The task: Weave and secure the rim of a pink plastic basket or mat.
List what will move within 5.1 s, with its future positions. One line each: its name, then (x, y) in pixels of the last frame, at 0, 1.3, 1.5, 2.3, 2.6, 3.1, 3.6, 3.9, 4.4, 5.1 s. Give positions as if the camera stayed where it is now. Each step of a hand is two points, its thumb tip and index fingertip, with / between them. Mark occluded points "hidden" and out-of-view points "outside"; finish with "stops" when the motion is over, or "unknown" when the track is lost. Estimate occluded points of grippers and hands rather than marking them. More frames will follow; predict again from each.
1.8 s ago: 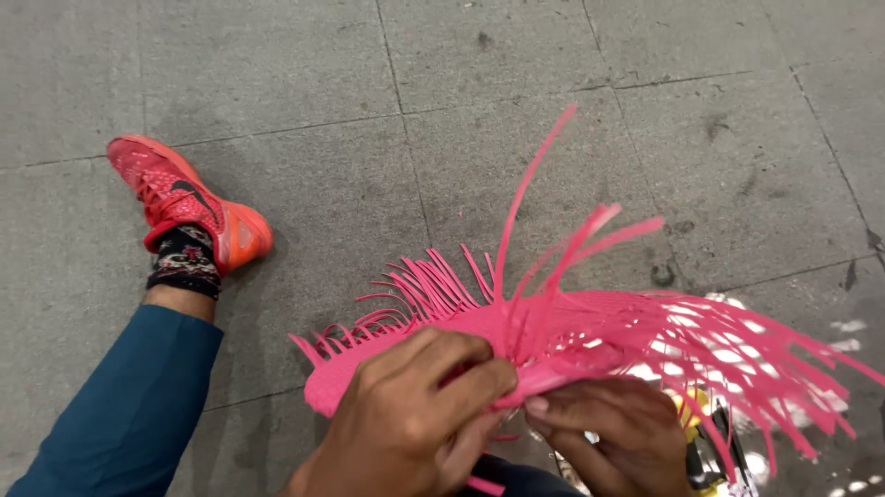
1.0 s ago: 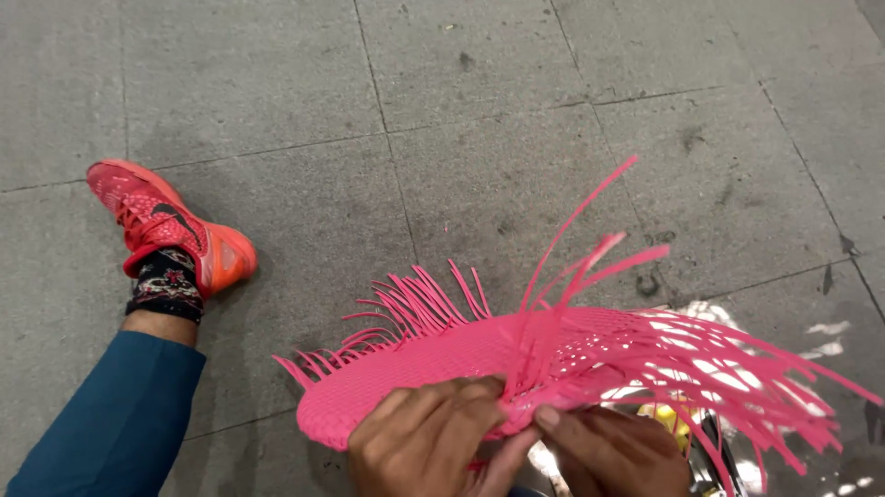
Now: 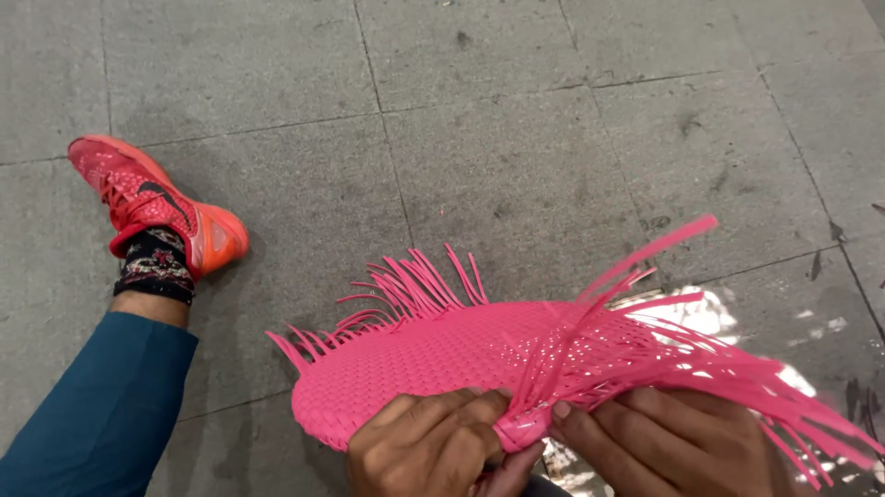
pink woven round mat: (477, 362) (487, 386) (492, 387) (469, 380) (454, 375) (445, 358) (451, 355) (451, 357) (475, 378) (522, 398)
yellow pneumatic staple gun: hidden (674, 436) (671, 436) (711, 431) (762, 425) (724, 355) (727, 410) (703, 415) (820, 441) (646, 465)
left hand: (525, 425)/(487, 436) (546, 428)/(520, 424) (543, 429)/(515, 425) (527, 410)/(491, 398) (523, 402)/(492, 386) (518, 393)/(490, 374) (523, 387)/(496, 365) (519, 382)/(495, 367) (534, 421)/(517, 357) (513, 431)/(530, 392)
right hand: (602, 436)/(580, 389) (639, 460)/(688, 425) (644, 448)/(690, 413) unknown

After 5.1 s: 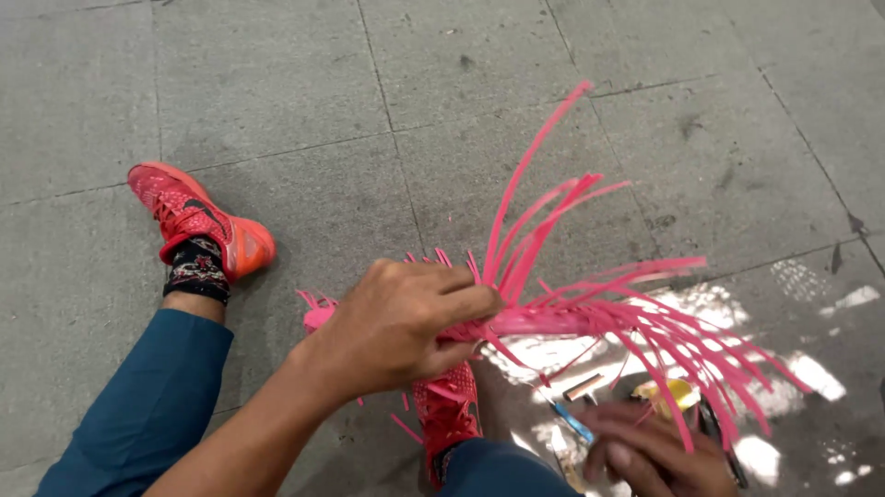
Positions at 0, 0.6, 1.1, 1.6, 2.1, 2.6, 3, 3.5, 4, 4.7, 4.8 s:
pink woven round mat: (477, 318) (476, 324) (467, 286) (431, 245) (425, 248) (423, 252) (421, 237) (425, 231) (422, 232) (415, 198) (415, 197)
left hand: (473, 348)/(482, 310) (478, 346)/(481, 315) (453, 315)/(434, 310) (439, 350)/(443, 309) (441, 315)/(441, 322) (433, 304)/(438, 320) (466, 309)/(467, 298) (450, 271)/(449, 276) (457, 262)/(456, 271) (459, 145)/(457, 159) (460, 134)/(457, 150)
right hand: (611, 440)/(595, 412) (500, 349)/(497, 334) (489, 294)/(491, 279) (471, 339)/(462, 339) (467, 356)/(452, 362) (468, 358)/(453, 364) (469, 331)/(456, 333) (460, 304)/(445, 301) (454, 314)/(453, 299) (442, 198)/(434, 185) (447, 188)/(443, 177)

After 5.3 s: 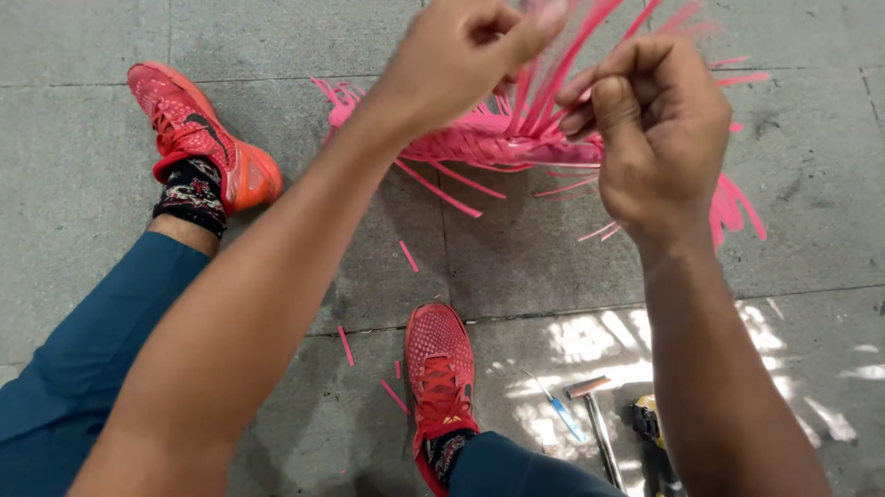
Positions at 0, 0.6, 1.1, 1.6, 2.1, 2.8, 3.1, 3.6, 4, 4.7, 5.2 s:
pink woven round mat: (491, 141) (491, 162) (460, 214) (457, 209) (457, 205) (460, 212) (457, 207) (455, 208) stops
yellow pneumatic staple gun: (650, 425) (650, 425) (650, 425) (650, 425) (650, 425) (650, 425) (650, 425) (669, 398) (642, 364) (485, 305) (484, 299)
left hand: (544, 53)/(523, 45) (509, 231)/(486, 205) (471, 326)/(490, 307) (479, 307)/(477, 269) (487, 300)/(467, 283) (482, 321)/(487, 285) (479, 329)/(484, 285) (479, 330)/(486, 282) (479, 331)/(487, 284) stops
right hand: (603, 67)/(610, 70) (555, 209)/(542, 223) (489, 359)/(481, 354) (474, 346)/(468, 355) (477, 347)/(474, 352) (472, 351)/(468, 349) (472, 357)/(469, 357) (639, 426)/(697, 402) (678, 366)/(652, 382) (536, 281)/(511, 320) (527, 260)/(510, 313)

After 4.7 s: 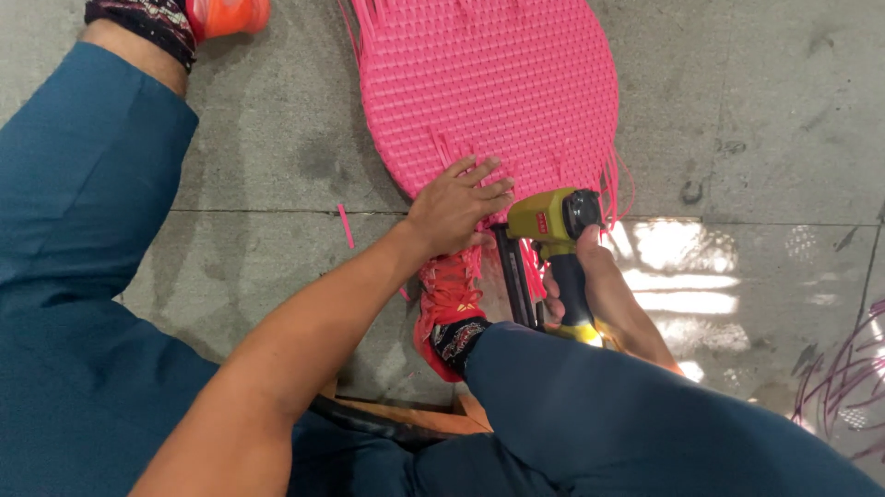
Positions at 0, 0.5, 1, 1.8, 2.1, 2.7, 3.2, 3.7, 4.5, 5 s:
pink woven round mat: (488, 97) (486, 89) (496, 96) (524, 93) (521, 98) (516, 99) (516, 98) (504, 92) (670, 86) (712, 174)
yellow pneumatic staple gun: (556, 260) (554, 249) (613, 285) (726, 333) stops
small knife: hidden hidden hidden (566, 351) (621, 276) (555, 224) (546, 217) (544, 217) (649, 363) (649, 363)
left hand: (487, 247)/(510, 196) (485, 243)/(504, 202) (480, 250)/(507, 198) (494, 217)/(498, 200) (495, 214)/(497, 197) (494, 214)/(493, 196) (502, 249)/(487, 237) (530, 289)/(511, 287) (560, 143)/(634, 93) (601, 182)/(673, 50)
right hand: (596, 221)/(542, 252) (589, 191)/(544, 245) (637, 240)/(588, 267) (540, 353)/(553, 348) (568, 287)/(557, 262) (517, 229)/(505, 222) (512, 227)/(511, 224) (512, 240)/(517, 236) (591, 306)/(599, 285) (807, 141)/(880, 114)

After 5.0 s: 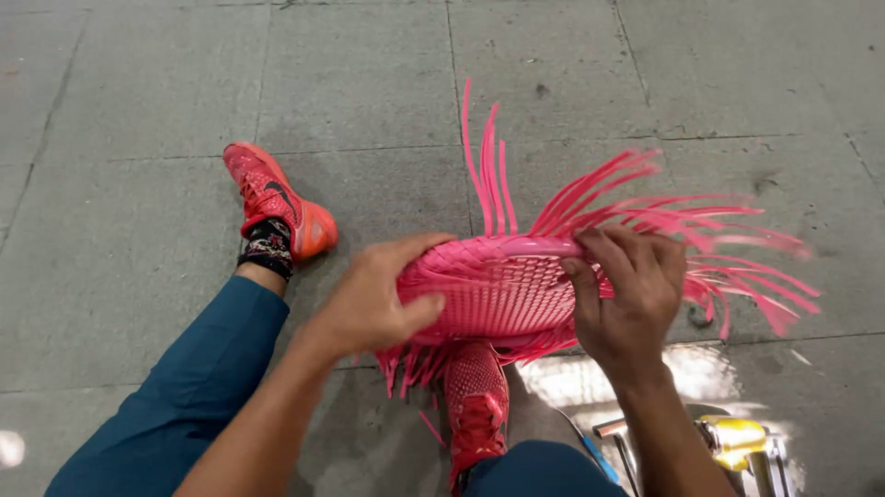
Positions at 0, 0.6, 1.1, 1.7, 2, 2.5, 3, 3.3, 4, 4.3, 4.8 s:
pink woven round mat: (512, 287) (487, 252) (477, 247) (496, 273) (527, 246) (514, 224) (520, 220) (518, 213) (523, 208) (509, 184) (497, 187)
left hand: (442, 303)/(451, 240) (478, 200)/(463, 161) (475, 176)/(450, 154) (494, 261)/(464, 224) (507, 250)/(489, 220) (507, 262)/(501, 228) (518, 254)/(509, 219) (509, 247)/(512, 230) (509, 215)/(504, 173) (493, 173)/(497, 136) (499, 186)/(485, 134)
right hand: (568, 258)/(587, 237) (542, 189)/(554, 179) (530, 180)/(551, 170) (550, 258)/(571, 232) (629, 261)/(640, 248) (575, 253)/(592, 239) (580, 247)/(610, 231) (597, 270)/(578, 273) (521, 208)/(511, 216) (514, 165)/(506, 166) (516, 176)/(510, 181)

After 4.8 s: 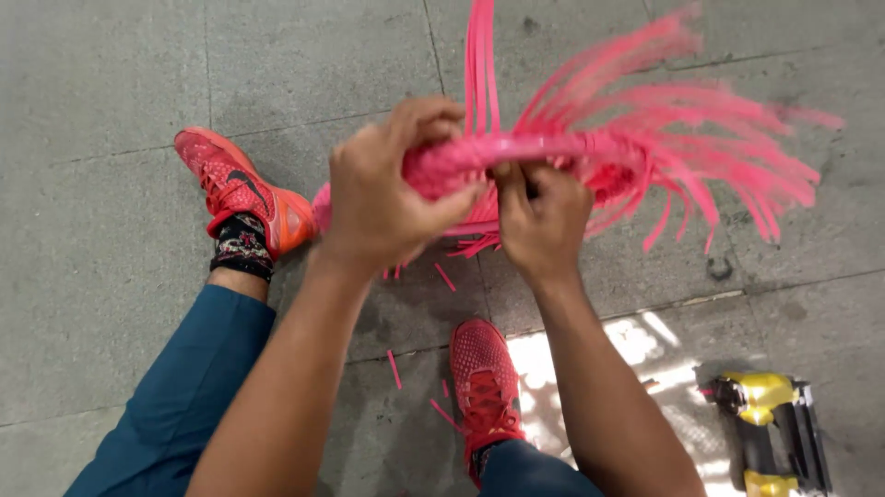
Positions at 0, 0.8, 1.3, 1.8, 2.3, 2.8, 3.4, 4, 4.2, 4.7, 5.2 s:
pink woven round mat: (481, 179) (491, 263) (495, 273) (490, 285) (489, 284) (489, 283) (497, 277) (512, 261) (505, 269) (497, 279) (498, 283)
left hand: (481, 183)/(456, 120) (515, 320)/(496, 298) (533, 349)/(513, 339) (529, 372)/(510, 361) (531, 377)/(509, 358) (532, 377)/(512, 356) (536, 353)/(509, 323) (560, 321)/(529, 266) (558, 341)/(532, 293) (544, 361)/(517, 324) (549, 360)/(517, 321)
right hand: (506, 161)/(499, 167) (534, 298)/(527, 293) (553, 358)/(540, 375) (559, 380)/(557, 382) (539, 384)/(530, 379) (540, 395)/(527, 389) (551, 359)/(551, 341) (577, 361)/(584, 342) (585, 385)/(581, 376) (550, 359)/(537, 360) (550, 338)/(548, 329)

